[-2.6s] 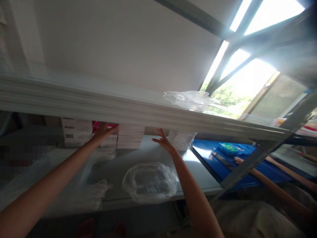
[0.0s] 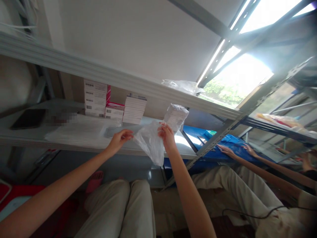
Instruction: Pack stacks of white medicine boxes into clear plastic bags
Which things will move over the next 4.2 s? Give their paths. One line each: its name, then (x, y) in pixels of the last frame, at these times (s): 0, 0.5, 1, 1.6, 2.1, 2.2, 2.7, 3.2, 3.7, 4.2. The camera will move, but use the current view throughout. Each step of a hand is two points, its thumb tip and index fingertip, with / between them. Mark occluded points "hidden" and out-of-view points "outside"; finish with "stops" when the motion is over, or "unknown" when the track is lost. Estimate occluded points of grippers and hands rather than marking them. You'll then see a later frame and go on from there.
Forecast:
empty clear plastic bag: (150, 141) (151, 144) (140, 139) (143, 129) (140, 130) (140, 130) (141, 133) (141, 133) (141, 136) (143, 138)
left hand: (132, 138)/(133, 136) (137, 138)/(139, 135) (129, 127)/(129, 128) (130, 123)/(131, 120) unknown
right hand: (162, 126)/(160, 124) (161, 127)/(160, 128) (169, 130)/(169, 129) (165, 124)/(165, 122) (144, 137)/(142, 136) (144, 136)/(142, 136) (145, 138)/(143, 140) (163, 139)/(163, 139) (163, 145)/(162, 145) (158, 144)/(156, 137)

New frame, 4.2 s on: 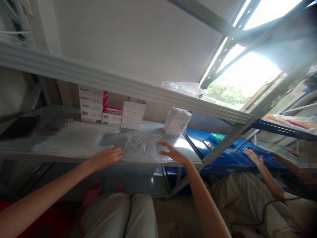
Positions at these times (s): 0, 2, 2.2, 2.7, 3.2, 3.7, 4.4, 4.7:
empty clear plastic bag: (142, 146) (137, 160) (137, 158) (138, 154) (137, 152) (141, 160) (142, 159) (139, 155)
left hand: (117, 157)/(120, 159) (133, 142)/(134, 141) (133, 142)/(133, 141) (130, 144)/(127, 145) (124, 145)/(120, 149) (126, 148)/(126, 149) (129, 149)/(129, 149) (140, 139)/(138, 141)
right hand: (160, 152)/(156, 144) (134, 135)/(134, 136) (135, 135)/(135, 136) (140, 131)/(140, 132) (145, 127)/(143, 130) (142, 138)/(140, 137) (144, 135)/(145, 136) (141, 133)/(141, 133)

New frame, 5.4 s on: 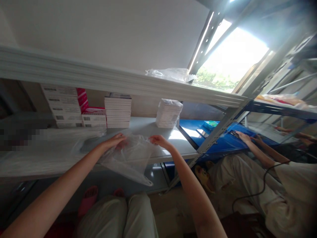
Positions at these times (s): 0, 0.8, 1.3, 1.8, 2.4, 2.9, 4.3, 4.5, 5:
empty clear plastic bag: (129, 157) (129, 163) (129, 161) (131, 164) (133, 165) (133, 165) (130, 153) stops
left hand: (128, 137)/(126, 138) (130, 137)/(128, 136) (130, 135)/(129, 132) (130, 145)/(130, 146) (134, 149)/(138, 143) (135, 154)/(138, 148) unknown
right hand: (150, 142)/(148, 140) (139, 143)/(134, 137) (135, 139)/(136, 141) (138, 135)/(138, 138) (135, 135)/(135, 139) (136, 138)/(135, 138) (155, 144)/(154, 143) (157, 145)/(156, 145) (159, 144)/(160, 145)

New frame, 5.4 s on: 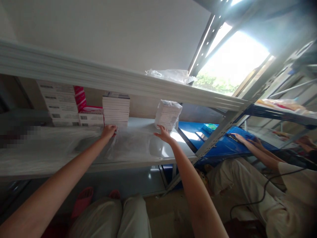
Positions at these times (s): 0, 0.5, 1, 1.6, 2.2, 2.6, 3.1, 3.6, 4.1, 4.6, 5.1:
empty clear plastic bag: (133, 143) (130, 147) (130, 147) (132, 146) (132, 147) (134, 148) (133, 148) (132, 148) (131, 149) (133, 147) (123, 155)
left hand: (118, 126)/(117, 128) (116, 162)/(117, 153) (114, 168)/(118, 156) (129, 149)/(130, 141) (134, 153)/(138, 143) (134, 150)/(133, 141) (129, 142)/(129, 136) (127, 141)/(125, 133) (120, 137)/(120, 131) (120, 133)/(121, 134) (122, 128)/(124, 128)
right hand: (155, 133)/(157, 127) (157, 163)/(156, 157) (165, 160)/(162, 155) (133, 153)/(136, 143) (140, 152)/(144, 142) unknown

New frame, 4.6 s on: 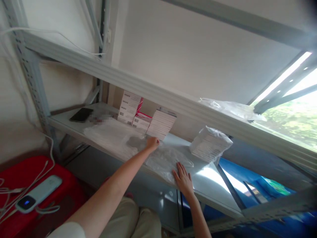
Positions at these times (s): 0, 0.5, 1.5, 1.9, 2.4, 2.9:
empty clear plastic bag: (166, 161) (164, 165) (124, 135) (111, 137) (111, 136) (113, 139)
left hand: (158, 143)/(159, 144) (171, 141)/(171, 141) (92, 127)/(100, 134) (90, 129)/(90, 139) (92, 132)/(93, 134) (98, 131)/(101, 125)
right hand: (175, 171)/(178, 163) (171, 142)/(169, 139) (120, 111)/(122, 113) (109, 116)/(112, 118) (108, 115)/(112, 117) (107, 124)/(109, 118)

